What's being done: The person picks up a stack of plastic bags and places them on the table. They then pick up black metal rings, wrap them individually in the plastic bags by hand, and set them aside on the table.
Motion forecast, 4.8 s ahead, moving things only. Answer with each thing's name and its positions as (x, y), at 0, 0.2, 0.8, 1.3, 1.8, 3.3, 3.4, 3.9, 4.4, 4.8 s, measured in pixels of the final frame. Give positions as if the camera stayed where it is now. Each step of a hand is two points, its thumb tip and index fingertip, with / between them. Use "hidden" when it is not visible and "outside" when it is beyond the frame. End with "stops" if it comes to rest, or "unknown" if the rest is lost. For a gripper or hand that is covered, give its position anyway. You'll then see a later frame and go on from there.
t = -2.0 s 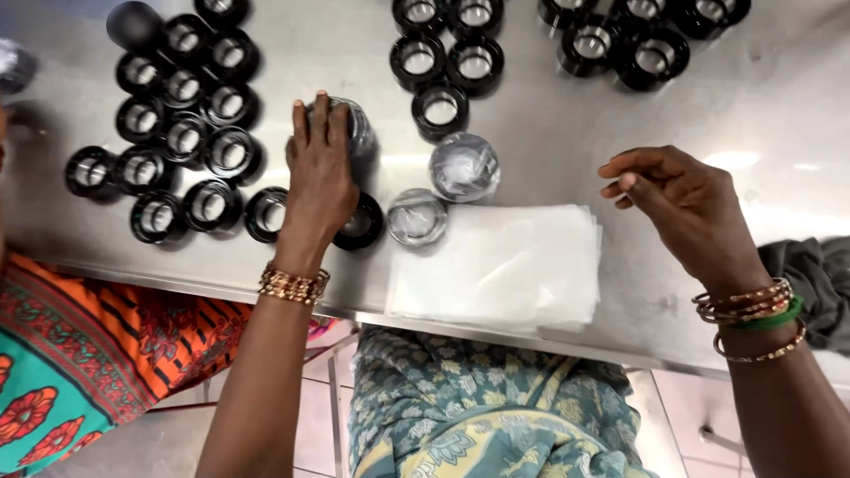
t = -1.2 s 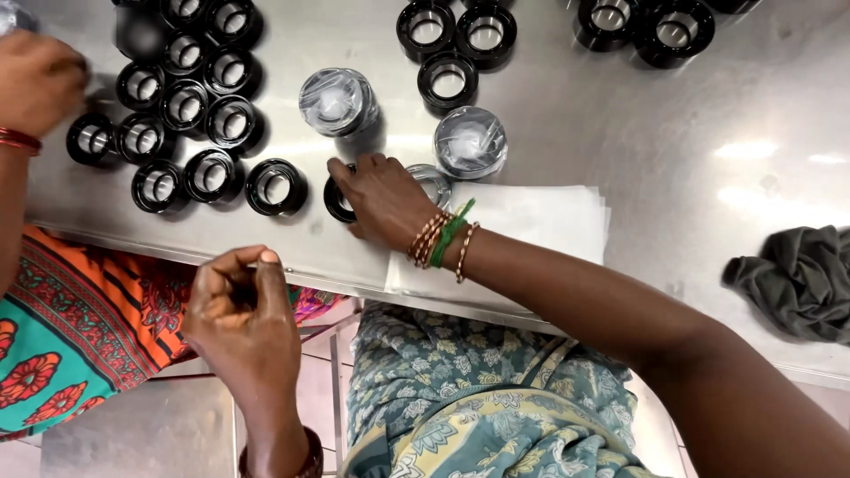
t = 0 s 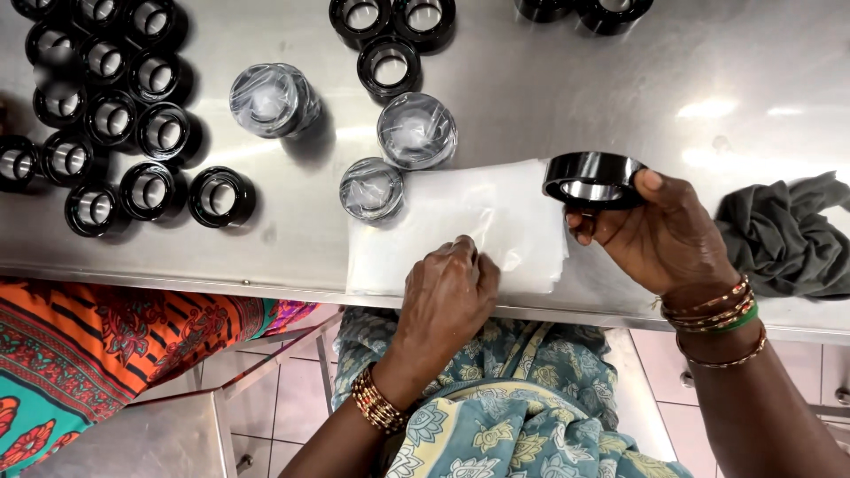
black metal ring: (595, 181) (583, 194) (504, 234) (436, 223) (424, 268) (295, 197) stops
black metal ring: (424, 16) (424, 16) (424, 16) (424, 16) (424, 16) (430, 31) (456, 50) (567, 150) (472, 232) (400, 247)
left hand: (479, 263)/(473, 269) (479, 270)/(479, 283) (465, 240)/(467, 261) (433, 204)/(429, 231) (394, 232)/(411, 201) (476, 270)/(482, 271) (479, 268)/(479, 264) (477, 257)/(468, 258) (444, 227)/(451, 252) (417, 207)/(415, 244)
right hand: (650, 174)/(589, 177) (636, 191)/(570, 178) (540, 227)/(514, 221) (504, 206)/(514, 163) (430, 219)/(409, 207) (434, 76)/outside (451, 93)/(468, 11) (595, 140)/(551, 148) (500, 219)/(493, 218) (485, 211)/(502, 166)

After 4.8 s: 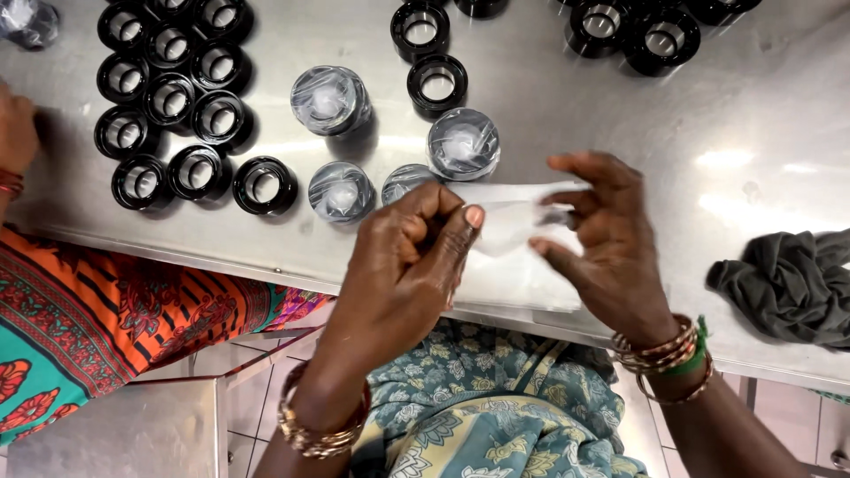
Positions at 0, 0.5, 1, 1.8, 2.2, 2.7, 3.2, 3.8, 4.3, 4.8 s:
black metal ring: (458, 246) (472, 251) (344, 198) (335, 195) (335, 195) (335, 195) (335, 195) (335, 195) (335, 195) hidden
black metal ring: (437, 85) (437, 85) (437, 85) (503, 81) (607, 166) (605, 227) (524, 242) (492, 263) (435, 248) (339, 196)
left hand: (475, 210)/(468, 245) (464, 240)/(467, 206) (343, 214)/(340, 175) (511, 290)/(506, 255) (509, 268)/(489, 281) (512, 265)/(503, 276) (490, 248)/(493, 263) (470, 242)/(469, 238) (448, 242)/(444, 215) (356, 233)/(357, 180)
right hand: (531, 222)/(550, 181) (455, 242)/(446, 211) (479, 175)/(471, 137) (487, 120)/(499, 56) (610, 154)/(578, 151) (642, 210)/(587, 207) (537, 223)/(533, 223) (491, 246)/(476, 231) (430, 272)/(428, 251) (626, 94)/(636, 68)

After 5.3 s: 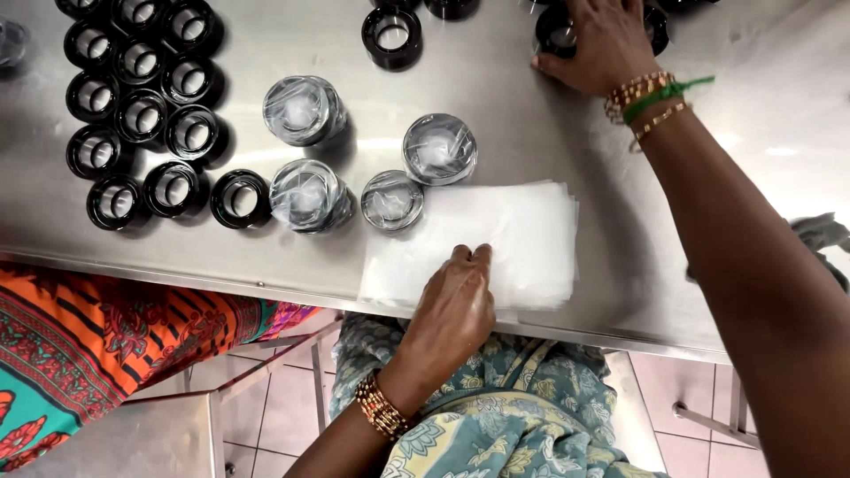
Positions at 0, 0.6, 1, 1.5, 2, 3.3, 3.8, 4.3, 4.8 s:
black metal ring: (563, 32) (598, 196) (488, 249) (530, 253) (555, 219) (552, 134) stops
black metal ring: (640, 29) (640, 29) (640, 29) (640, 29) (640, 29) (586, 219) (562, 231) (493, 224) (572, 256)
left hand: (482, 287)/(478, 254) (489, 269)/(479, 284) (464, 236)/(460, 260) (556, 227)/(528, 244) (561, 215)/(546, 206) (509, 258)/(486, 279) (509, 248)/(488, 270) (475, 217)/(469, 226) (563, 228)/(549, 227)
right hand: (536, 70)/(564, 3) (609, 176)/(568, 179) (503, 236)/(501, 239) (528, 233)/(524, 218) (529, 250)/(525, 225) (621, 181)/(561, 196) (589, 214)/(547, 218) (516, 219)/(521, 215) (558, 237)/(537, 199)

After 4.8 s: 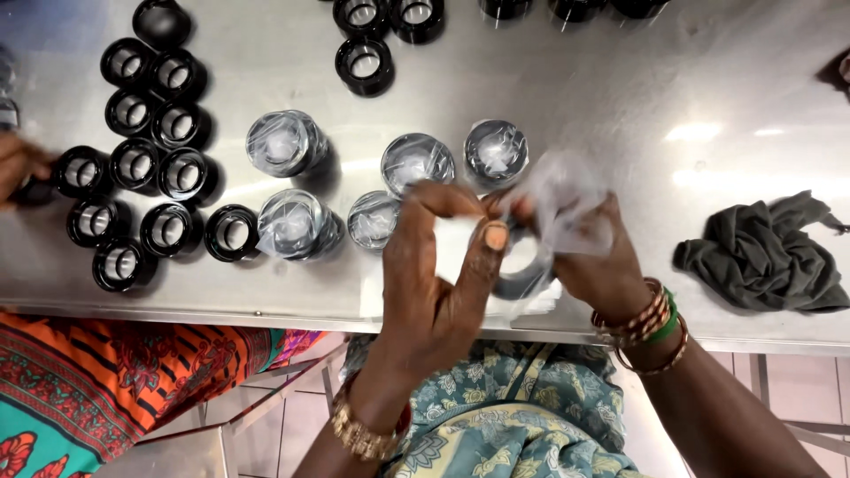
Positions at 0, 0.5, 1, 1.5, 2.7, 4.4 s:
black metal ring: (521, 263) (520, 220) (495, 144) (493, 152) (493, 152) hidden
black metal ring: (576, 4) (576, 4) (576, 4) (563, 18) (469, 244) (491, 150)
left hand: (503, 237)/(497, 237) (534, 202)/(524, 192) (502, 203)/(516, 153) (465, 291)/(467, 286) (447, 238)/(451, 261) (500, 285)/(475, 240)
right hand: (517, 243)/(494, 209) (516, 245)/(511, 220) (601, 80)/(621, 34) (545, 43)/(567, 20) (488, 225)/(494, 230) (604, 26)/(635, 8)

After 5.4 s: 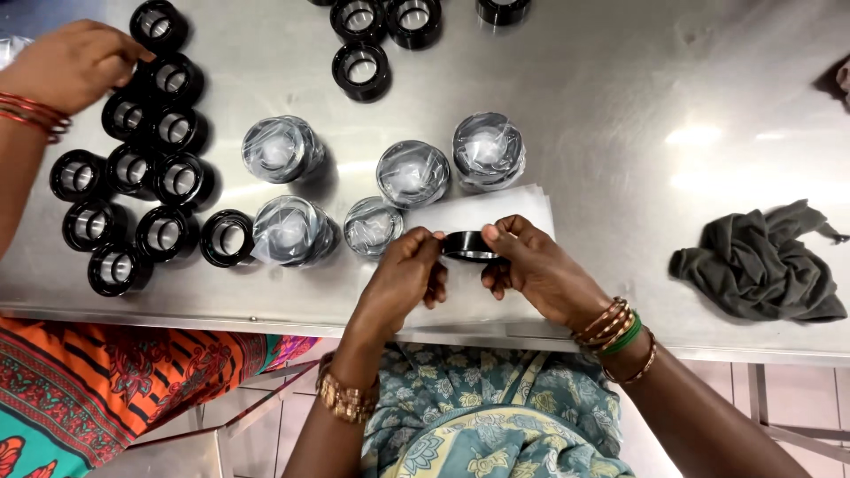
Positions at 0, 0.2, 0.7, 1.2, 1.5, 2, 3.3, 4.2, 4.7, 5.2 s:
black metal ring: (470, 246) (454, 245) (458, 267) (406, 209) (353, 125) (362, 134) stops
stack of clear plastic bags: (470, 260) (470, 260) (470, 260) (470, 260) (470, 260) (470, 260) (474, 227) (459, 226) (456, 238) (460, 245)
left hand: (441, 236)/(449, 261) (443, 240)/(442, 266) (433, 261)/(415, 221) (413, 201)/(411, 188) (360, 106)/(359, 96) (440, 237)/(429, 202) (452, 201)/(441, 169) (437, 210)/(420, 164) (432, 189)/(452, 217) (460, 191)/(461, 228)
right hand: (493, 223)/(484, 236) (487, 233)/(493, 234) (466, 249)/(457, 226) (413, 233)/(395, 201) (373, 82)/(378, 39) (380, 69)/(397, 12) (578, 188)/(568, 180) (473, 184)/(480, 166) (452, 212)/(462, 222) (461, 208)/(470, 242)

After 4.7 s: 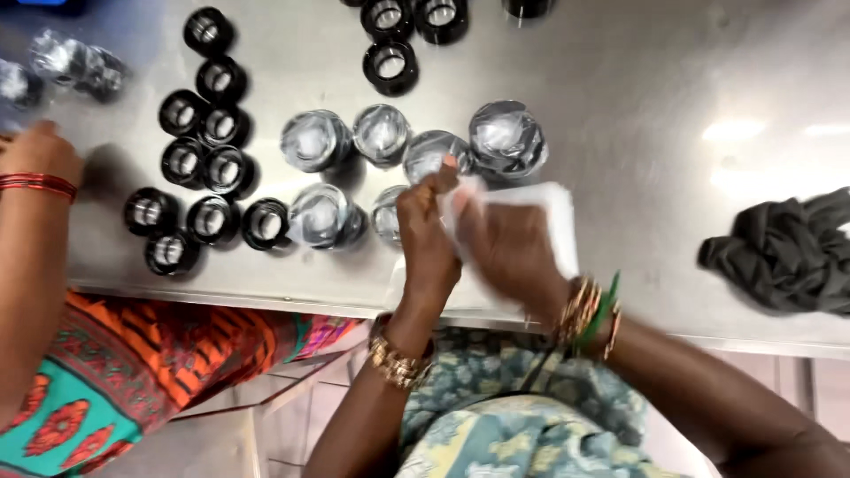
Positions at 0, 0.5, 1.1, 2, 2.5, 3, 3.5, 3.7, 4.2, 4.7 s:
black metal ring: (527, 4) (527, 4) (527, 4) (527, 4) (527, 4) (527, 4) outside (557, 55) (591, 235) (480, 233)
stack of clear plastic bags: (471, 236) (475, 244) (482, 241) (509, 215) (500, 250) stops
left hand: (449, 188)/(468, 216) (477, 191)/(477, 227) (495, 190)/(491, 177) (513, 225)/(478, 164) (522, 273)/(535, 257) (585, 287)/(552, 250) (530, 260)/(532, 263) (552, 246)/(533, 274) (542, 238)/(538, 275) (485, 214)/(487, 245)
right hand: (467, 211)/(478, 221) (476, 206)/(484, 241) (482, 195)/(486, 232) (568, 125)/(568, 195) (828, 84)/(725, 87) (648, 57)/(670, 52) (502, 25)/outside (534, 86)/(569, 23) (633, 214)/(589, 219) (578, 215)/(598, 175)

